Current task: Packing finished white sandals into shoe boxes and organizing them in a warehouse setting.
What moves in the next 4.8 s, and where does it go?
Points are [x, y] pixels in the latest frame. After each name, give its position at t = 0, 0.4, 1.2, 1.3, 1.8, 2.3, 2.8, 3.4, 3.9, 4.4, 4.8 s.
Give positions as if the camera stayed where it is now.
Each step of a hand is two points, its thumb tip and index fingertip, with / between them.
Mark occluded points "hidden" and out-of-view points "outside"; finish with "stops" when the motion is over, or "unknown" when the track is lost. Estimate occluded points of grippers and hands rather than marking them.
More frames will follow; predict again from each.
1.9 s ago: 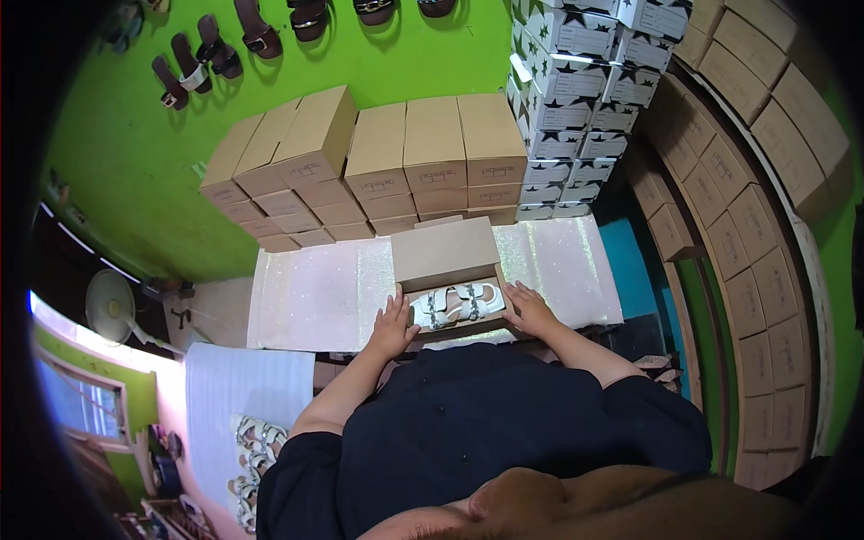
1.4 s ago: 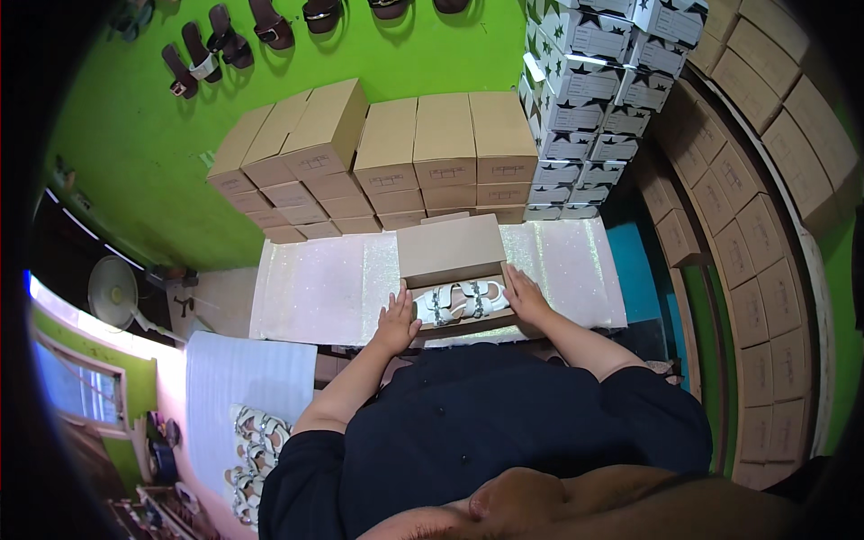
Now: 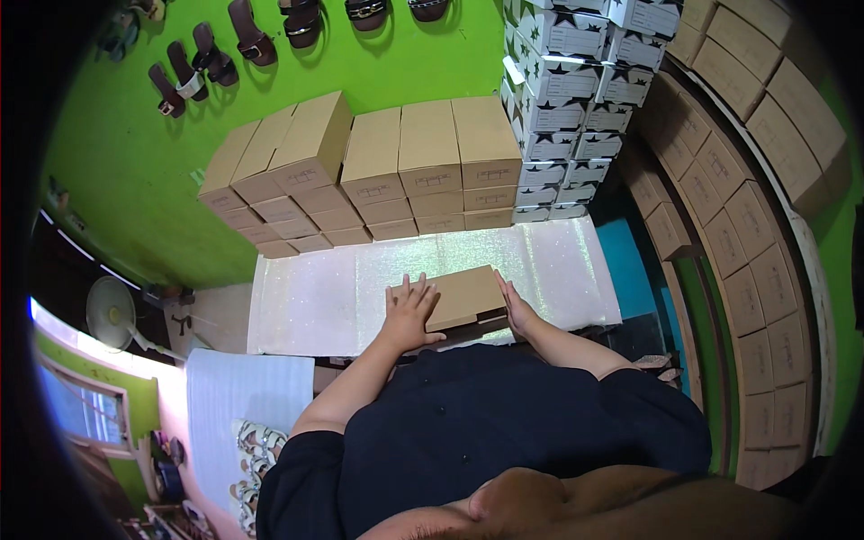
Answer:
brown cardboard shoe box: [447, 302] [443, 303] [438, 301] [436, 300] [425, 299] [404, 310] [451, 338] [639, 364] [700, 310] [690, 282] [686, 277]
left hand: [442, 336]/[431, 285] [441, 335]/[436, 295] [431, 327]/[431, 296] [429, 326]/[427, 295] [415, 326]/[415, 292] [398, 329]/[396, 298] [454, 356]/[454, 305] [569, 364]/[596, 318] [554, 349]/[574, 311] [504, 350]/[507, 309] [471, 350]/[466, 309]

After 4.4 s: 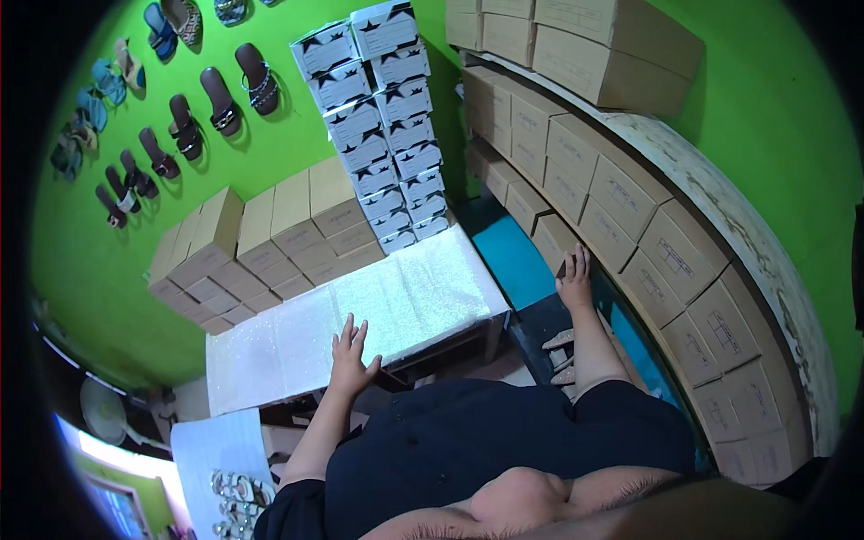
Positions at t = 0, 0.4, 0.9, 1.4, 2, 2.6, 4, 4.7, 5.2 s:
brown cardboard shoe box: [216, 229] [216, 229] [216, 229] [216, 229] [216, 229] [215, 229] [271, 323] [308, 348] [306, 341]
left hand: [379, 359]/[365, 322] [352, 365]/[333, 330] [316, 360]/[292, 329] [264, 368]/[240, 342] [219, 391]/[195, 370] unknown
right hand: [559, 277]/[566, 252] [558, 269]/[568, 247] [559, 266]/[570, 239] [426, 322]/[414, 290] [251, 278]/[228, 260] [241, 244]/[217, 234] [327, 305]/[297, 275] [352, 328]/[339, 308] [329, 302]/[336, 301]

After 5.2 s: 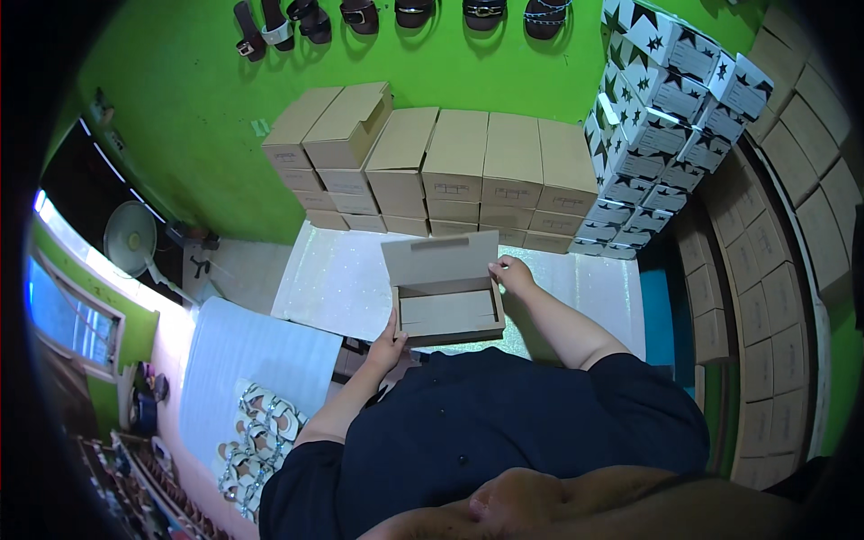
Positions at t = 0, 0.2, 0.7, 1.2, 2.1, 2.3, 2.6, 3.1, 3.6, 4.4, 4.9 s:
left hand: [406, 334]/[390, 307] [407, 338]/[390, 310] [417, 339]/[410, 317] [413, 336]/[406, 315] [410, 335]/[413, 325] [410, 337]/[409, 322] [408, 336]/[404, 320] [379, 360]/[365, 333] [282, 425]/[238, 406] [305, 490]/[253, 474] [300, 487]/[254, 476]
right hand: [488, 268]/[494, 269] [485, 271]/[491, 276] [488, 301]/[496, 264] [498, 304]/[500, 275] [491, 327]/[482, 317] [493, 332]/[483, 325] [492, 331]/[488, 326] [474, 317]/[485, 312] [350, 380]/[351, 367] [237, 436]/[229, 418] [235, 433]/[242, 429]

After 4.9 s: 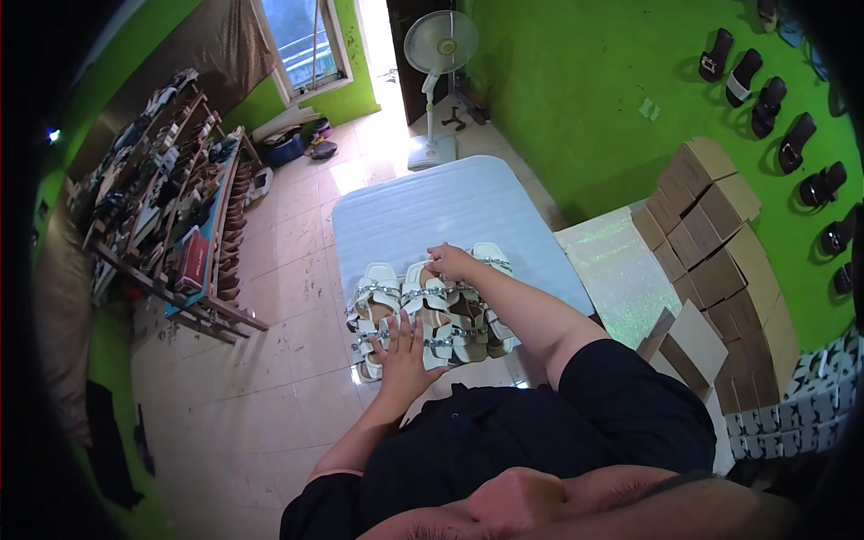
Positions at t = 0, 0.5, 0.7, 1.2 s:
pair of white sandals: [428, 308] [465, 296] [504, 292] [674, 324]
left hand: [445, 372]/[418, 320] [467, 348]/[431, 292] [497, 343]/[464, 286] [601, 362]/[596, 305]
right hand: [424, 266]/[430, 270] [474, 246]/[474, 249] [522, 244]/[525, 249] [711, 321]/[705, 324]

